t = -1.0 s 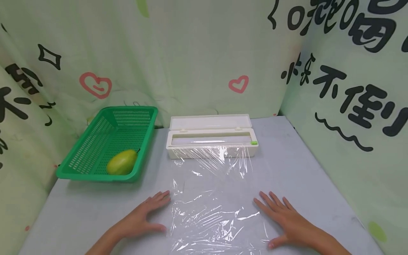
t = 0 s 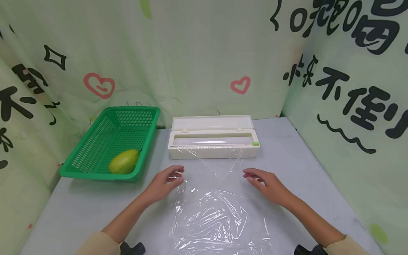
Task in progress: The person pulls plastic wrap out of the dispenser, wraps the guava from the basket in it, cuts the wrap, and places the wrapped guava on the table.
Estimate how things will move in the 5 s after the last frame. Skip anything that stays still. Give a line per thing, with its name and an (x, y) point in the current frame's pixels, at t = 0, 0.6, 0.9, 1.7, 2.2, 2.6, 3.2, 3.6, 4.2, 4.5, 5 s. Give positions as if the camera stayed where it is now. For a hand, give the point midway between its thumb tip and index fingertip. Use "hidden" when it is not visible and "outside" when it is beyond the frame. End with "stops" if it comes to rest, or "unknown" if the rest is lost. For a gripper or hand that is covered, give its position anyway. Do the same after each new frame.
clear plastic wrap sheet: (218, 209) (216, 206) (215, 204) (214, 198) stops
left hand: (190, 172) (195, 168) (192, 166) (190, 167) (191, 167) (188, 162) (158, 147) (143, 147) (136, 152) (135, 155) (136, 158)
right hand: (250, 175) (238, 163) (239, 161) (241, 160) (241, 158) (242, 158) (254, 150) (259, 145) (257, 142) stops

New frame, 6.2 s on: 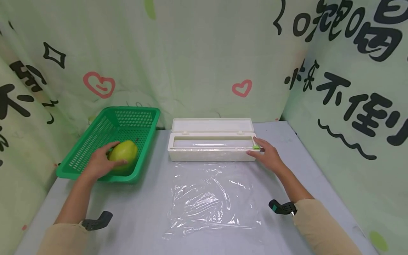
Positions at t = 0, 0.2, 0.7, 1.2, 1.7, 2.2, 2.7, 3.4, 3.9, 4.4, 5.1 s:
green guava: (123, 155) (123, 154) (126, 152) (135, 150) (150, 152) (170, 160) (193, 173) (210, 178) stops
left hand: (132, 150) (131, 150) (133, 146) (143, 146) (157, 148) (178, 158) (198, 170) (217, 175) (217, 173) (217, 171) (203, 182)
right hand: (255, 144) (256, 143) (255, 143) (255, 143) (255, 143) (255, 143) (255, 143) (255, 143) (256, 143) (258, 145) (252, 177)

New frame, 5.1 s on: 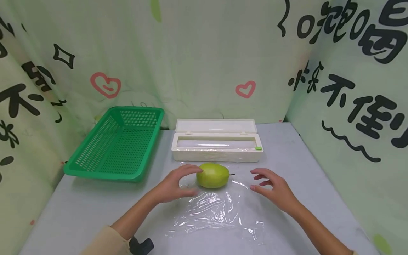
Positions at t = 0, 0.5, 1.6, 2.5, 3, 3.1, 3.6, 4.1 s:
clear plastic wrap sheet: (216, 200) (216, 200) (217, 199) (215, 186) (214, 179) (214, 179) (214, 176) (214, 174)
left hand: (205, 182) (189, 200) (180, 227) (181, 186) (181, 178) (181, 177) (181, 172) (182, 162)
right hand: (255, 178) (258, 213) (263, 231) (261, 188) (260, 177) (259, 175) (259, 168) (257, 162)

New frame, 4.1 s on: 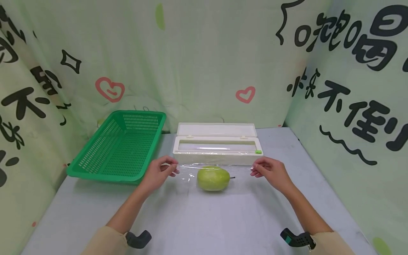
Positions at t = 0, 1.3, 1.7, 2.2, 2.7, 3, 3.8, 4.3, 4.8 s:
green guava: (213, 179) (213, 179) (213, 179) (213, 179) (213, 179) (213, 179) (213, 163) (214, 163) (215, 160)
clear plastic wrap sheet: (214, 176) (214, 172) (214, 170) (215, 168) (215, 168) (214, 167) (214, 168) (214, 167) (215, 164)
left hand: (184, 164) (186, 166) (187, 165) (186, 160) (186, 160) (185, 156) (213, 170) (212, 167) (214, 162)
right hand: (257, 165) (253, 164) (253, 163) (253, 160) (257, 160) (250, 159) (224, 170) (225, 169) (227, 163)

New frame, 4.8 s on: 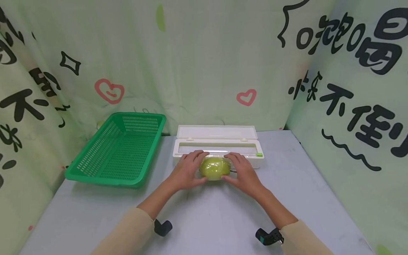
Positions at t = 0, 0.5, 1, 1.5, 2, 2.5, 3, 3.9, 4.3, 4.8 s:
green guava: (215, 169) (215, 168) (215, 166) (215, 164) (215, 161) (216, 158) (215, 152) (215, 146) (214, 144) (214, 142)
clear plastic wrap sheet: (215, 167) (215, 167) (215, 166) (215, 163) (215, 161) (215, 158) (215, 153) (215, 148) (214, 146) (214, 144)
left hand: (214, 165) (212, 168) (213, 165) (213, 161) (216, 161) (215, 158) (215, 150) (213, 146) (212, 144) (210, 143)
right hand: (227, 166) (227, 170) (229, 166) (229, 162) (229, 155) (227, 150) (223, 153) (223, 148) (225, 145) (225, 142)

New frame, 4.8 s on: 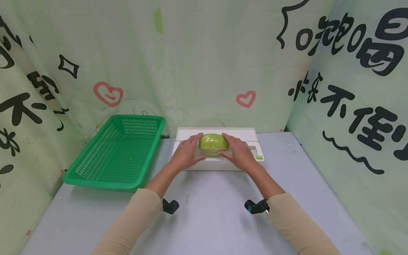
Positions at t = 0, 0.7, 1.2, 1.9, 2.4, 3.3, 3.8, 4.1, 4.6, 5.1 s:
green guava: (214, 145) (214, 142) (214, 140) (214, 138) (214, 134) (215, 130) stops
clear plastic wrap sheet: (214, 147) (214, 144) (214, 143) (214, 141) (214, 137) (215, 133) stops
left hand: (210, 145) (209, 142) (209, 141) (209, 138) (209, 135) (209, 131) stops
right hand: (225, 144) (228, 143) (228, 141) (228, 139) (228, 136) (230, 131) stops

